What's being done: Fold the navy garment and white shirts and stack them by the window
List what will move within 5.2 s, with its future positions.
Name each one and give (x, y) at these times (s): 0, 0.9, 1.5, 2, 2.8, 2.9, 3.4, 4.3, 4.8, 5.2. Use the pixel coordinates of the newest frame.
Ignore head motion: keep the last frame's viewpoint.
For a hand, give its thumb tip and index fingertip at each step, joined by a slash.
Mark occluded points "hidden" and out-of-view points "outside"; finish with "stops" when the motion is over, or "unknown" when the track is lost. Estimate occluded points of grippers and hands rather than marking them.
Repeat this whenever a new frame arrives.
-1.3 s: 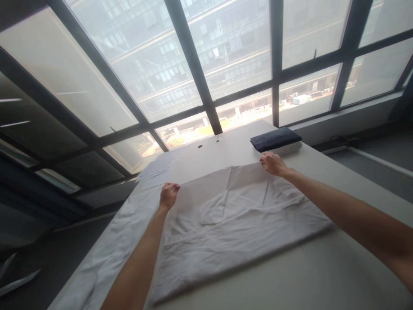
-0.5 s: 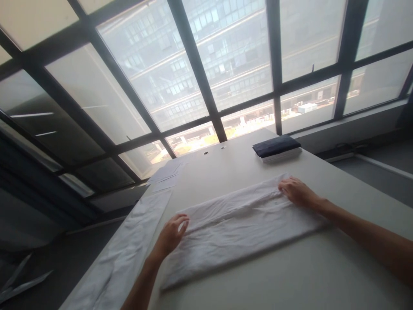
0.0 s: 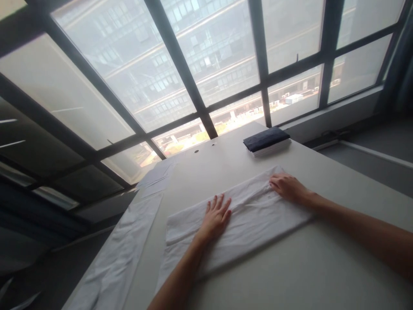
white shirt: (237, 222) (235, 225) (240, 221) (235, 226) (235, 224) (235, 224) (234, 225) (228, 224) stops
left hand: (230, 210)/(230, 199) (233, 213)/(235, 201) (218, 207)/(215, 197) (181, 219)/(179, 213) (216, 222)/(216, 210) (217, 223)/(217, 210) (224, 218)/(221, 204) (250, 204)/(248, 194) (249, 204)/(251, 195) (250, 206)/(252, 196)
right hand: (272, 184)/(274, 188) (241, 188)/(241, 180) (264, 178)/(266, 169) (264, 179)/(265, 170) (245, 205)/(236, 193) (245, 215)/(235, 200) (244, 208)/(237, 204) (283, 174)/(293, 175) (289, 182)/(291, 181) (285, 177)/(275, 174)

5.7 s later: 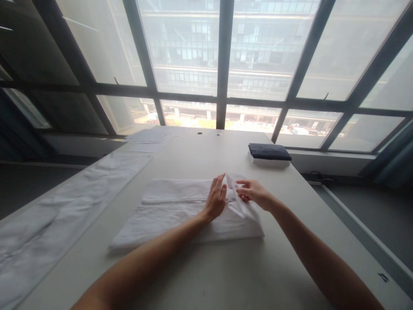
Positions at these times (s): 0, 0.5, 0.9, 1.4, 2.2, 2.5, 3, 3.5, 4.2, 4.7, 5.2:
left hand: (225, 185)/(226, 174) (235, 196)/(236, 187) (233, 193)/(235, 187) (235, 201)/(241, 193) (252, 255)/(266, 235) (238, 202)/(244, 197) (228, 193)/(231, 189) (231, 199)/(233, 187) (232, 202)/(231, 189) (223, 193)/(223, 183) (223, 193)/(224, 183)
right hand: (237, 191)/(234, 183) (249, 182)/(245, 176) (244, 185)/(241, 178) (248, 181)/(244, 175) (241, 189)/(237, 182) (245, 186)/(242, 179) (243, 188)/(239, 181) (241, 189)/(237, 180) (244, 184)/(244, 178) (231, 199)/(229, 188) (233, 230)/(229, 212)

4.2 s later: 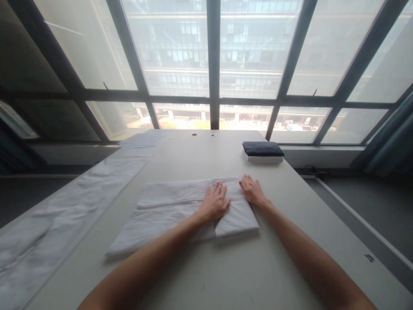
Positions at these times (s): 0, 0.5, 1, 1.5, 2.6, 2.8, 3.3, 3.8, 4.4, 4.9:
white shirt: (188, 210) (187, 209) (187, 210) (187, 210) (193, 213) (194, 213) (194, 213) (193, 213) (204, 210) (214, 210)
left hand: (228, 200)/(227, 187) (219, 192)/(219, 182) (220, 192)/(220, 182) (220, 193)/(218, 182) (139, 200)/(137, 197) (136, 204)/(134, 207) (146, 205)/(141, 209) (148, 197)/(147, 201) (174, 182)/(175, 173) (203, 197)/(202, 185)
right hand: (240, 182)/(239, 176) (227, 197)/(225, 187) (230, 227)/(225, 210) (225, 189)/(228, 180) stops

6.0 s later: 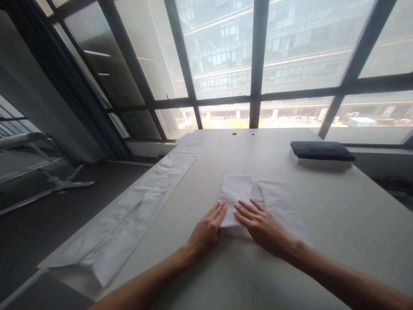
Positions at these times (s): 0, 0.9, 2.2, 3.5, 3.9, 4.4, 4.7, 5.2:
left hand: (215, 228)/(227, 206) (220, 199)/(227, 189) (254, 193)/(254, 183) (255, 229)/(255, 205) (260, 235)/(254, 207) (258, 216)/(253, 198) (263, 218)/(258, 200) (269, 230)/(264, 207)
right hand: (248, 225)/(231, 217) (237, 247)/(230, 226) (258, 206)/(249, 199) (246, 193)/(242, 184) (268, 191)/(262, 181) (283, 209)/(279, 196) (303, 210)/(299, 207) (294, 210)/(295, 207)

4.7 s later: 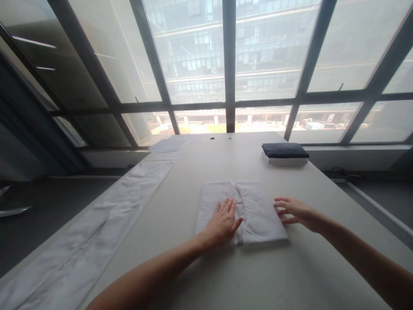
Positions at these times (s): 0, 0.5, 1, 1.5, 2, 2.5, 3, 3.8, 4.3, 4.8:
white shirt: (241, 212) (239, 214) (233, 210) (212, 217) (213, 212) (213, 216) (214, 217) (213, 215) (215, 215) (233, 204)
left hand: (242, 216)/(237, 200) (247, 227)/(243, 206) (232, 227)/(232, 210) (199, 190)/(209, 193) (206, 199)/(202, 192) (206, 221)/(192, 193) (201, 208)/(198, 193) (212, 213)/(211, 198) (212, 200)/(217, 190) (221, 193)/(221, 184)
right hand: (275, 203)/(272, 201) (267, 205)/(268, 201) (249, 191)/(247, 184) (213, 188)/(211, 188) (223, 253)/(214, 224) (245, 243)/(217, 229) (230, 214)/(221, 203) (219, 233)/(213, 208) (217, 252)/(204, 233) (261, 210)/(256, 210)

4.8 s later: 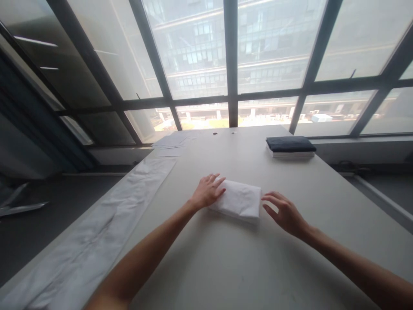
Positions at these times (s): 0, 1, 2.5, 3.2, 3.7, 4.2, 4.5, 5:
white shirt: (236, 200) (229, 199) (229, 200) (232, 194) (275, 174) (297, 129) (289, 135) (289, 140)
left hand: (224, 189)/(224, 180) (214, 187)/(218, 180) (208, 187)/(202, 192) (206, 190)/(209, 189) (247, 174)/(249, 171) (279, 134)/(276, 133) (275, 138)/(272, 138) (283, 134)/(280, 130)
right hand: (265, 206)/(260, 206) (230, 194)/(232, 183) (267, 213)/(265, 216) (259, 202)/(254, 199) (312, 181)/(307, 177) (325, 132)/(328, 130) (311, 137)/(315, 135) (290, 132)/(289, 127)

